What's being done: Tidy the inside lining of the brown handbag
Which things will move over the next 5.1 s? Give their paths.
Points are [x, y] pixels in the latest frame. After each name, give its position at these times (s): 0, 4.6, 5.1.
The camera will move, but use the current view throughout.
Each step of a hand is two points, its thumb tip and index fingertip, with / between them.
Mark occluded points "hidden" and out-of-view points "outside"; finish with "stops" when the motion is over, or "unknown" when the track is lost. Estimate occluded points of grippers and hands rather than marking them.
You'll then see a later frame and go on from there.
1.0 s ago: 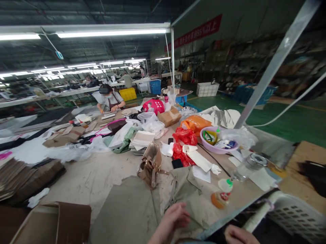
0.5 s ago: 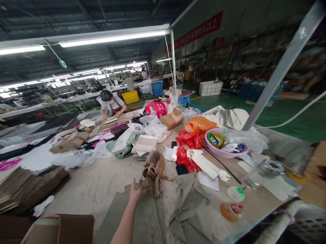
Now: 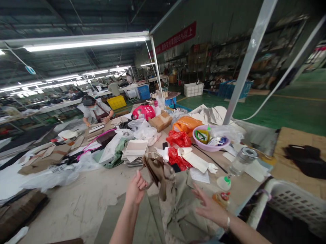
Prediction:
brown handbag with tan trim: [158, 174] [152, 174] [152, 174]
brown handbag with dark lining: hidden [131, 240] [143, 237]
left hand: [140, 171]/[141, 180] outside outside
right hand: [196, 209]/[194, 185] outside outside

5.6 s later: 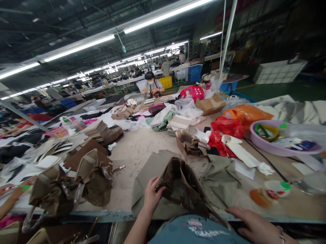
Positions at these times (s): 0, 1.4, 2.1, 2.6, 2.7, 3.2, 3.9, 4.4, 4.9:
brown handbag with dark lining: [181, 186] [170, 179] [169, 180] [169, 178] stops
left hand: [163, 187]/[162, 177] [156, 177]/[158, 171] [155, 174]/[157, 172] [154, 174]/[157, 172] [154, 174]/[157, 172] [156, 173]/[158, 173] [156, 172]/[157, 173] [156, 172]/[156, 175] [158, 164]/[159, 165]

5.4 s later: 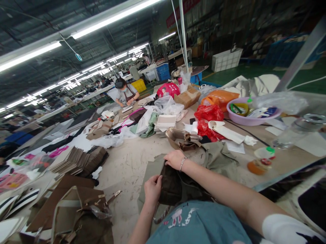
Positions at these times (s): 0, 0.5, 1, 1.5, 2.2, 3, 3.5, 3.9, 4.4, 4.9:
left hand: [160, 176]/[163, 178] [160, 176]/[161, 179] [165, 167]/[167, 168] [166, 167]/[167, 170] [168, 164]/[169, 160] [168, 163]/[169, 163] [167, 162]/[168, 165] [165, 173]/[165, 176] [162, 177]/[162, 179] [159, 181]/[159, 187]
right hand: [166, 163]/[167, 161] [164, 163]/[166, 161] [168, 163]/[169, 161] [169, 160]/[172, 158] [169, 158]/[171, 158] [169, 159]/[171, 158] [174, 158]/[174, 151] [202, 200]/[199, 168] [195, 190]/[189, 176] [196, 191]/[193, 179]

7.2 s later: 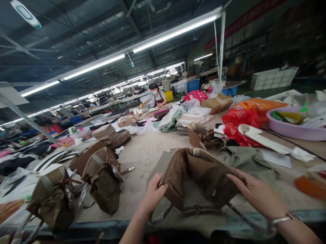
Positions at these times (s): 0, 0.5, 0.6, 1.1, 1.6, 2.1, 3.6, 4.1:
brown handbag with dark lining: [200, 180] [200, 194] [198, 198] [198, 200] [194, 195] [193, 191] [193, 195] [197, 195]
left hand: [167, 185]/[170, 185] [171, 197]/[174, 197] [169, 203]/[173, 204] [168, 213]/[172, 200] [170, 210]/[170, 189] [163, 199]/[164, 185] [161, 187]/[164, 186] [168, 190]/[170, 188]
right hand: [230, 178]/[229, 169] [186, 204]/[185, 186] [185, 201]/[182, 182] [172, 192]/[171, 181] [179, 171]/[174, 159] [188, 181]/[185, 184] [183, 193]/[184, 197] [182, 167]/[184, 170]

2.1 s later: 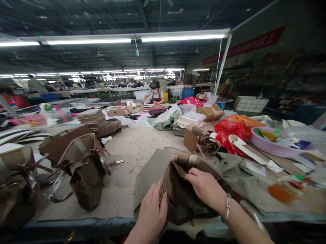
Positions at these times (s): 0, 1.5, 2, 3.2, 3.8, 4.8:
left hand: [164, 194]/[165, 180] [162, 182]/[164, 182] [171, 186]/[171, 184] [172, 185]/[171, 186] [173, 180]/[170, 186] [175, 177]/[172, 184]
right hand: [191, 179]/[186, 181] [187, 190]/[187, 194] [186, 164]/[186, 167] [182, 161]/[182, 163] stops

